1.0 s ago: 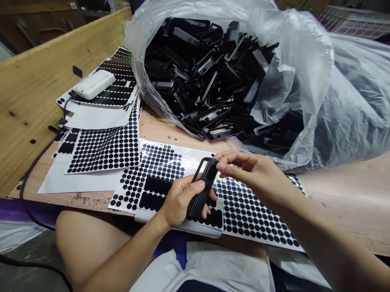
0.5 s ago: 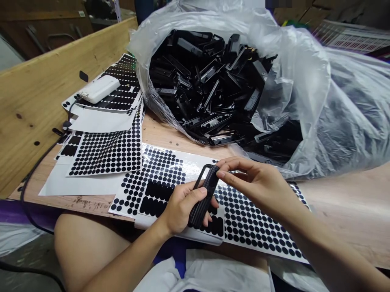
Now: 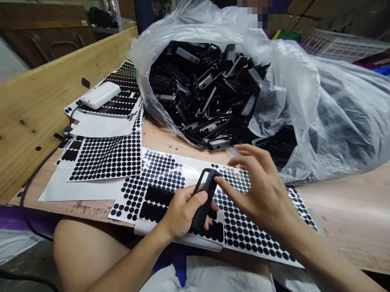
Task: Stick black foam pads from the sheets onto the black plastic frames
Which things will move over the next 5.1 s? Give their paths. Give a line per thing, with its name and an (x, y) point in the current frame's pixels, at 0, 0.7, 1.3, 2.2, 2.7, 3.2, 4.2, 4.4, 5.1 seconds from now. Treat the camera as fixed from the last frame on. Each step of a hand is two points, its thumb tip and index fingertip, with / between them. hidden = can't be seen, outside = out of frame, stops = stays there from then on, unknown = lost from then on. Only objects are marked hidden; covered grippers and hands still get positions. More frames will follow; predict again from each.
black plastic frame: (204, 200) (188, 187) (188, 189) (186, 185) (187, 183) (189, 182) (192, 189) stops
black plastic frame: hidden (229, 158) (197, 197) (196, 191) (198, 191) (200, 193) (201, 199) stops
left hand: (210, 190)/(213, 202) (191, 174)/(200, 191) (202, 189)/(203, 190) (195, 181)/(201, 188) (199, 183)/(200, 185) (202, 185)/(201, 188) (199, 184)/(207, 194) stops
right hand: (218, 179)/(223, 171) (233, 149)/(220, 147) (211, 178)/(209, 173) (217, 180)/(221, 185) (200, 193)/(208, 195) (199, 191)/(210, 196) (216, 174)/(218, 181) (214, 174)/(216, 179) (212, 176)/(217, 180)

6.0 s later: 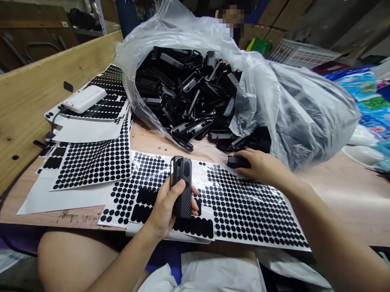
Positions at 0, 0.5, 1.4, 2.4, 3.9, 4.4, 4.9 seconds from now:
black plastic frame: (175, 180) (171, 173) (170, 179) (170, 179) (177, 182) stops
black plastic frame: (184, 187) (179, 179) (178, 182) (178, 183) (182, 189) stops
black plastic frame: (240, 162) (188, 191) (186, 190) (187, 193) (188, 198) stops
left hand: (186, 178)/(189, 183) (177, 175)/(186, 174) (181, 175)/(184, 176) (184, 178)/(182, 175) (184, 180)/(187, 182) stops
right hand: (236, 168)/(233, 158) (204, 208)/(167, 207) (200, 169)/(205, 175) (184, 192)/(195, 197) (194, 172)/(198, 176) (193, 173)/(197, 177) (191, 176)/(197, 176)

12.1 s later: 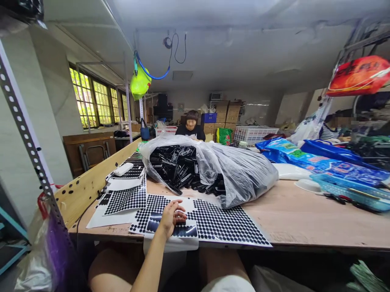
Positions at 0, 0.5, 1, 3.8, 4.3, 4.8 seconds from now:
left hand: (180, 199)/(180, 200) (180, 199)/(182, 201) (199, 228)/(200, 226) (162, 194)/(175, 198) unknown

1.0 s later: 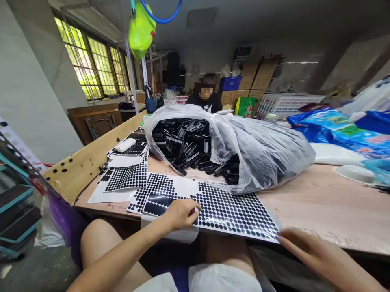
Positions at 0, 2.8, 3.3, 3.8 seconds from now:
left hand: (200, 217)/(202, 214) (162, 177)/(176, 180) unknown

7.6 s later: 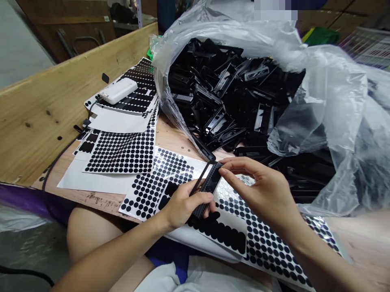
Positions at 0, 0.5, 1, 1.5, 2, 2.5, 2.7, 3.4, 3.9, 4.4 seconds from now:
black plastic frame: (205, 189) (208, 194) (196, 193) (191, 182) (192, 182) (202, 189) (201, 188) (202, 189) (203, 195) (195, 188)
oval black foam pad: hidden hidden (215, 189) (214, 190) (219, 192) (223, 213) (223, 214) (222, 212) (222, 221) (219, 210)
left hand: (215, 193)/(212, 199) (218, 200)/(214, 201) (184, 174)/(205, 171) (199, 168)/(204, 177) (196, 175)/(212, 175) (201, 175)/(213, 199) (201, 176)/(208, 195) (199, 176)/(206, 194) (204, 178)/(212, 196) (205, 179)/(202, 182)
right hand: (219, 170)/(219, 170) (217, 176)/(213, 168) (204, 204)/(193, 208) (244, 183)/(239, 185) (236, 176)/(236, 179) (211, 182)/(216, 190) (206, 180)/(213, 190) (205, 183)/(212, 194) (207, 176)/(203, 164) (207, 154)/(212, 155)

